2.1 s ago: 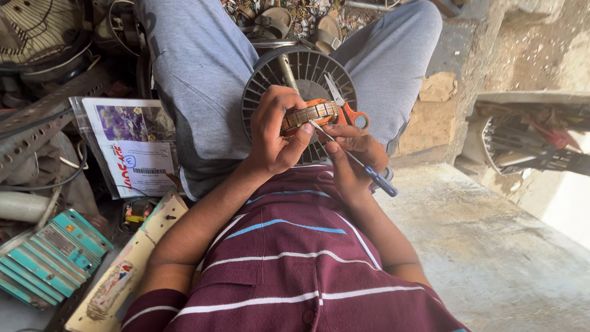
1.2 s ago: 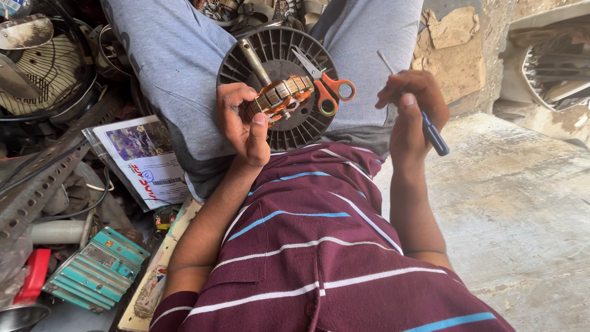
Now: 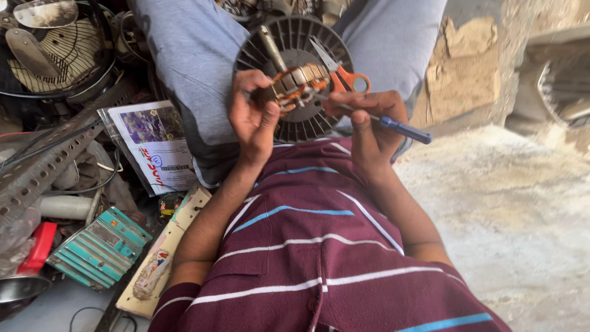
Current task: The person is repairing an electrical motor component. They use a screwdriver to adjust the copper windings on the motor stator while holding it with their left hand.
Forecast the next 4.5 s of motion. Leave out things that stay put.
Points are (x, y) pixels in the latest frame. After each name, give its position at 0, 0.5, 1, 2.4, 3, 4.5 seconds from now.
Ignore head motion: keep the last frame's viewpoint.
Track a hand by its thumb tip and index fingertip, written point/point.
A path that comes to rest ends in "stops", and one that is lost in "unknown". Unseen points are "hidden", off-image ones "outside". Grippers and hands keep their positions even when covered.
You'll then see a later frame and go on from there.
copper-wound motor stator with shaft: (295, 86) (289, 91) (285, 95) (288, 92) (285, 90) (286, 84)
blue-handled screwdriver: (378, 119) (362, 124) (336, 145) (367, 107) (367, 117) (341, 145)
left hand: (273, 105)/(270, 84) (287, 101)/(281, 82) (287, 105)/(281, 86) (293, 106)/(277, 83) (290, 104)/(276, 80) (291, 101)/(275, 76)
right hand: (361, 114)/(362, 104) (349, 121)/(357, 115) (313, 130)/(326, 133) (345, 106)/(347, 101) (355, 114)/(354, 109) (313, 117)/(314, 113)

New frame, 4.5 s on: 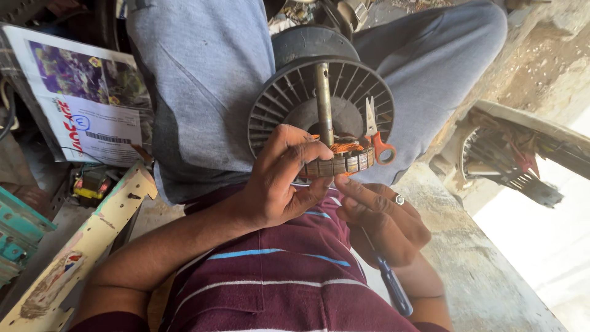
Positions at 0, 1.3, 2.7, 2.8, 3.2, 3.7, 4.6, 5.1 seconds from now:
copper-wound motor stator with shaft: (334, 162) (329, 174) (336, 179) (335, 180) (336, 180) (336, 181) (349, 165) (349, 168)
blue-handled screwdriver: (376, 254) (444, 251) outside outside outside outside (393, 238) (369, 238)
left hand: (331, 180)/(326, 151) (322, 185)/(320, 163) (328, 195)/(325, 168) (328, 195)/(325, 169) (330, 197)/(327, 170) (329, 197)/(326, 171) (347, 173)/(353, 151) (349, 177)/(352, 155)
right hand: (345, 198)/(353, 203) (413, 230)/(401, 211) outside outside outside outside (372, 201)/(369, 196) (354, 188)/(362, 195)

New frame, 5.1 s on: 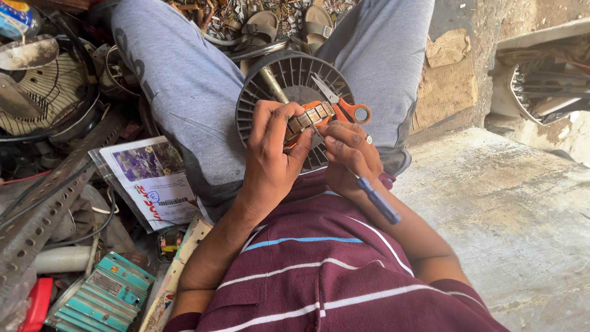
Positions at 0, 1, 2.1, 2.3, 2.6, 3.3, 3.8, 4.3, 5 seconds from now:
copper-wound motor stator with shaft: (304, 121) (300, 123) (299, 114) (297, 114) (299, 113) (298, 108) (301, 112) (314, 111) (307, 126)
blue-handled screwdriver: (359, 178) (323, 36) (275, 26) (272, 39) (264, 44) (273, 50) (272, 52) (417, 168) (333, 190)
left hand: (310, 130)/(299, 108) (308, 128)/(295, 110) (305, 126)/(279, 118) (307, 126)/(279, 120) (308, 126)/(279, 122) (305, 118)/(280, 111) (310, 121)/(286, 112) (317, 122)/(303, 106) (316, 130)/(300, 115)
right hand: (324, 139)/(330, 141) (311, 74)/(308, 81) (284, 61)/(289, 75) (282, 76)/(290, 88) (280, 80)/(286, 89) (289, 93)/(290, 96) (288, 91)/(295, 93) (354, 131)/(354, 126) (320, 138)/(324, 145)

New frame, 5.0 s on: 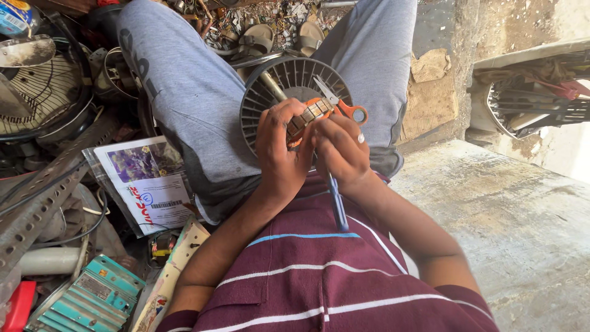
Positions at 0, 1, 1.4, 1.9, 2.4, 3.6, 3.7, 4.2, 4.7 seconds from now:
copper-wound motor stator with shaft: (306, 118) (314, 139) (315, 130) (316, 121) (304, 117) (297, 110) (296, 111) (289, 111) (287, 110)
blue-handled screwdriver: (330, 180) (311, 127) (305, 118) (298, 108) (396, 98) (383, 106) (376, 111) (359, 122) (353, 143)
left hand: (314, 123)/(300, 107) (323, 133)/(323, 129) (255, 88)/(287, 71) (318, 118)/(316, 108) (320, 121)/(313, 79) (306, 126)/(283, 98) (298, 124)/(277, 98) (293, 123)/(269, 98) (294, 122)/(265, 90)
right hand: (317, 130)/(322, 136) (349, 134)/(346, 135) (214, 176)/(217, 111) (314, 179)/(317, 137) (414, 95)/(406, 82) (373, 107)/(378, 103) (366, 115)/(371, 107) (348, 121)/(355, 115) (339, 140)/(352, 133)

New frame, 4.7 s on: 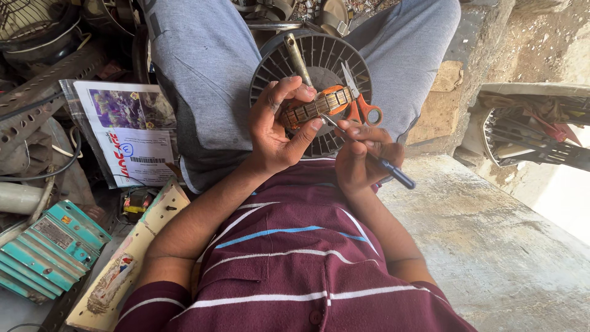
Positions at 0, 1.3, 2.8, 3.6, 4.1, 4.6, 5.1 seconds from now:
blue-handled screwdriver: (372, 155) (345, 193) (365, 179) (353, 184) (349, 186) (353, 188) (342, 188)
left hand: (318, 120)/(298, 79) (332, 128)/(318, 101) (329, 130)/(315, 105) (325, 125)/(311, 100) (325, 125)/(308, 102) (325, 125)/(310, 102) (325, 120)/(309, 98)
right hand: (359, 149)/(373, 144) (325, 155)/(337, 170) (333, 142)/(341, 154) (328, 133)/(337, 152) (334, 141)/(346, 168) (328, 144)/(346, 166) (324, 145)/(323, 140)

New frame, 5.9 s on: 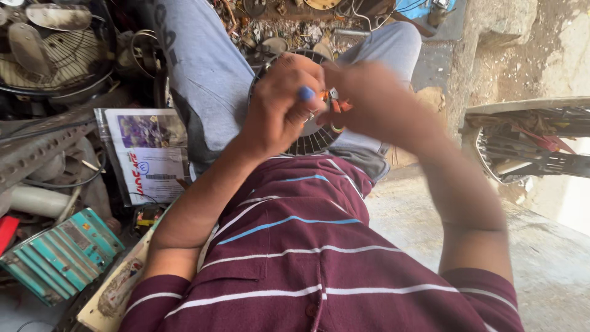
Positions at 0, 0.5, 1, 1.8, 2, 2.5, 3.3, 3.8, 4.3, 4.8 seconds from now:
copper-wound motor stator with shaft: (315, 103) hidden hidden (303, 96) (299, 96) (296, 93) (299, 95) (301, 100) stops
blue-handled screwdriver: (306, 96) hidden hidden (377, 133) (355, 142) (333, 140) (328, 131) (336, 140) (346, 144) (351, 146)
left hand: (323, 98)/(317, 98) (327, 109)/(322, 94) (318, 107)/(318, 80) (311, 106)/(290, 78) (308, 105)/(288, 83) (305, 105)/(288, 82) (306, 104)/(295, 91) (307, 105)/(296, 100) (305, 107)/(294, 104) (304, 107)/(292, 104)
right hand: (318, 120)/(328, 89) (202, 126)/(238, 75) (215, 118)/(252, 76) (379, 144)/(389, 125) (365, 157)/(370, 144) (337, 163)/(340, 157) (324, 150)/(337, 143) (330, 146)/(343, 143) (344, 149)/(350, 142) (354, 154)/(365, 149)

